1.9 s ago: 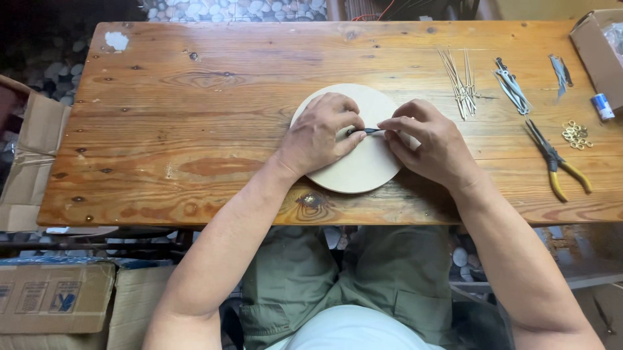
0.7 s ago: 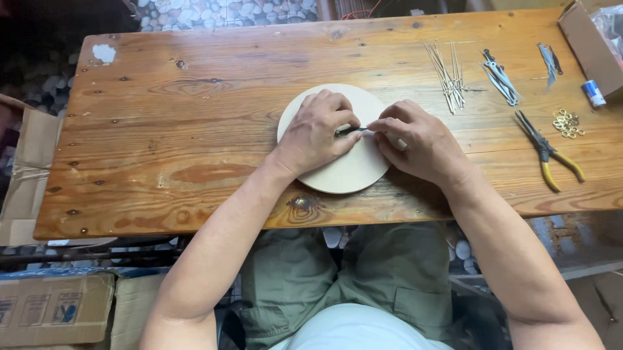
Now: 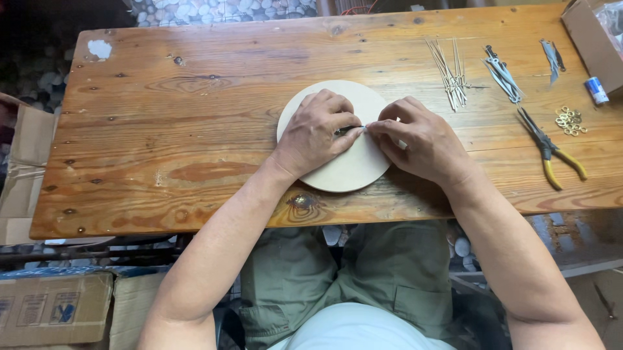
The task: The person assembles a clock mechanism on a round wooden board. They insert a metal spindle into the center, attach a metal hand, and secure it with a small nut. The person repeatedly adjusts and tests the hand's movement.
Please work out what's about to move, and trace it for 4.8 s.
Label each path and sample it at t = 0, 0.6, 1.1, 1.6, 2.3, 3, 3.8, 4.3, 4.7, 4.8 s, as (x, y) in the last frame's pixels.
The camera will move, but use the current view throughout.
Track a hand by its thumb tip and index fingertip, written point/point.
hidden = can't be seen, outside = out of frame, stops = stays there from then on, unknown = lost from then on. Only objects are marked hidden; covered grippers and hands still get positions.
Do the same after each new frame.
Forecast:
round wooden clock board: (336, 135) (336, 135) (336, 135) (336, 135) (344, 74) (342, 77) (333, 105) (335, 119) stops
black metal clock hand: (353, 127) (352, 128) (355, 127) (354, 128) (363, 59) (360, 62) (349, 96) (351, 113) stops
left hand: (360, 130)/(358, 128) (360, 131)/(357, 128) (360, 132)/(358, 128) (292, 93)/(281, 96) (283, 49)/(302, 57) (275, 50)/(295, 45) (286, 73)/(290, 80) (289, 92)/(287, 92) (312, 88)/(304, 84) (343, 115)/(338, 100)
right hand: (381, 134)/(373, 132) (380, 136)/(371, 132) (379, 135)/(370, 129) (402, 107)/(399, 92) (418, 51)/(397, 43) (413, 54)/(405, 53) (395, 87)/(381, 84) (392, 100)/(386, 99) stops

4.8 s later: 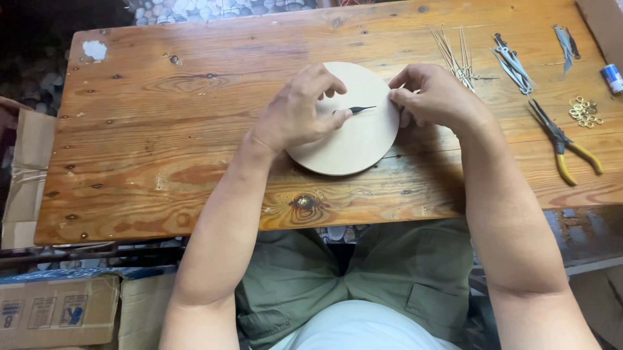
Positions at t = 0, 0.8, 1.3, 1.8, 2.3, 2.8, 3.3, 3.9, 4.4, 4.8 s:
left hand: (344, 113)/(338, 98) (352, 116)/(348, 112) (351, 114)/(345, 111) (351, 113)/(344, 111) (350, 114)/(343, 111) (357, 117)/(352, 109) (357, 113)/(352, 111) (357, 111)/(353, 111) (358, 116)/(356, 103) (295, 78)/(277, 86)
right hand: (393, 95)/(390, 95) (367, 106)/(377, 101) (363, 108)/(377, 104) (362, 110)/(376, 104) (367, 108)/(375, 103) (369, 105)/(375, 104) (366, 108)/(375, 103) (363, 109)/(374, 102) (374, 97)/(379, 99) (391, 84)/(391, 86)

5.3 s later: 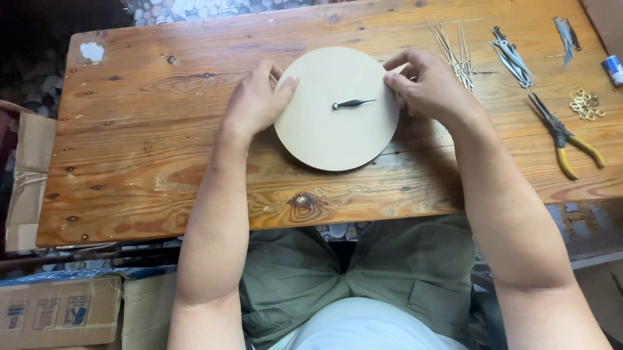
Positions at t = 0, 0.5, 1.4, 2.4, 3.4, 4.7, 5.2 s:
black metal clock hand: (352, 103) (355, 83) (355, 97) (354, 109) (353, 109) (358, 108) (358, 107)
left hand: (296, 78)/(281, 83) (283, 77)/(303, 73) (291, 73)/(284, 80) (337, 110)/(332, 107) (339, 116)/(335, 113) (361, 110)/(353, 108) (361, 110)/(353, 107)
right hand: (389, 76)/(385, 76) (398, 66)/(383, 66) (395, 78)/(381, 71) (366, 93)/(384, 59) (366, 103)/(375, 69) (376, 105)/(372, 74) (377, 104)/(371, 76)

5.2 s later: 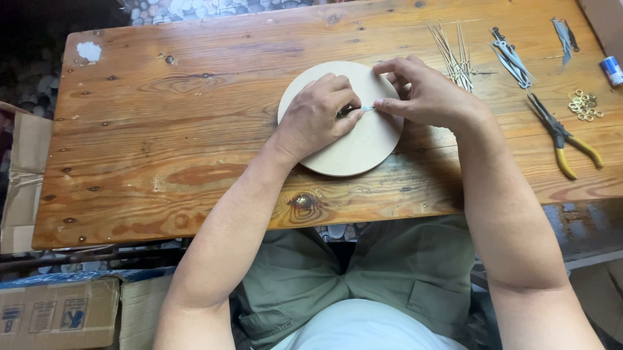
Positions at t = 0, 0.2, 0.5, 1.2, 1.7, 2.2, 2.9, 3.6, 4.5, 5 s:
round wooden clock board: (341, 119) (341, 119) (341, 119) (341, 119) (341, 119) (341, 119) (346, 104) (338, 87) (338, 94) (347, 117)
black metal clock hand: (359, 109) (359, 109) (358, 108) (358, 109) (358, 108) (357, 109) (360, 88) (356, 71) (357, 78) (365, 109)
left hand: (362, 111)/(354, 109) (361, 111)/(354, 110) (362, 111)/(355, 109) (363, 111)/(355, 109) (362, 111)/(355, 109) (361, 116)/(354, 104) (290, 76)/(298, 67) (287, 62)/(299, 58) (288, 62)/(301, 56) (300, 80)/(295, 83)
right hand: (378, 106)/(372, 77) (378, 106)/(372, 77) (378, 103)/(373, 76) (374, 110)/(372, 76) (373, 111)/(371, 75) (375, 99)/(374, 74) (402, 68)/(381, 55) (401, 56)/(392, 44) (398, 62)/(389, 50) (401, 88)/(391, 78)

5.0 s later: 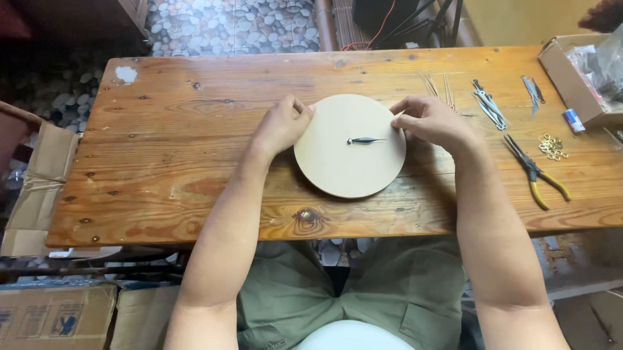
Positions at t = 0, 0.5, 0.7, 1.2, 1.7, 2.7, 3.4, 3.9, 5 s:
black metal clock hand: (365, 140) (362, 141) (362, 141) (356, 142) (353, 142) (352, 143) (357, 143) stops
left hand: (310, 112)/(305, 114) (322, 117)/(322, 112) (341, 136)/(343, 136) (345, 145)/(342, 141) (346, 146)/(343, 141) (344, 146)/(343, 142) (344, 146)/(342, 142) (345, 148)/(346, 142) (315, 117)/(309, 118)
right hand: (397, 124)/(388, 115) (395, 124)/(393, 115) (373, 118)/(375, 117) (358, 138)/(361, 127) (354, 140)/(358, 129) (347, 141)/(358, 128) (355, 139)/(357, 129) (365, 134)/(363, 125) (384, 116)/(379, 110)

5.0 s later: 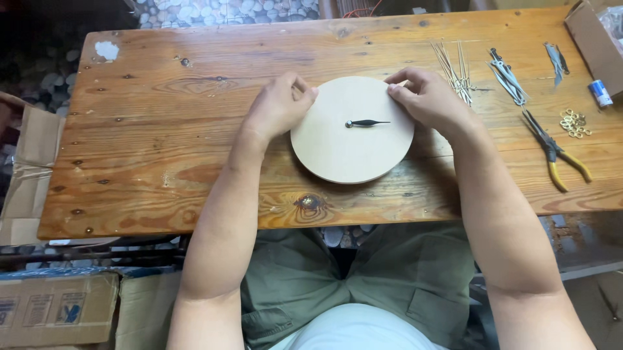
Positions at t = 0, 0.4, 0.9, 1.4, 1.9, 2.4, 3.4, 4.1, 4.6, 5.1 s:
round wooden clock board: (352, 129) (362, 103) (371, 78) (371, 73) (357, 59) (362, 64) (369, 63) stops
black metal clock hand: (365, 122) (376, 93) (388, 70) (391, 64) (378, 48) (382, 55) (390, 52) stops
left hand: (316, 94)/(309, 95) (290, 82)/(307, 75) (317, 75)/(320, 52) (309, 66)/(317, 45) (292, 51)/(301, 31) (291, 55)/(300, 38) (301, 57)/(304, 43) stops
right hand: (392, 91)/(386, 85) (409, 66)/(400, 67) (419, 55)/(407, 55) (425, 44)/(416, 42) (453, 42)/(448, 6) (396, 73)/(422, 30) (404, 68)/(409, 48) (406, 66)/(409, 54) stops

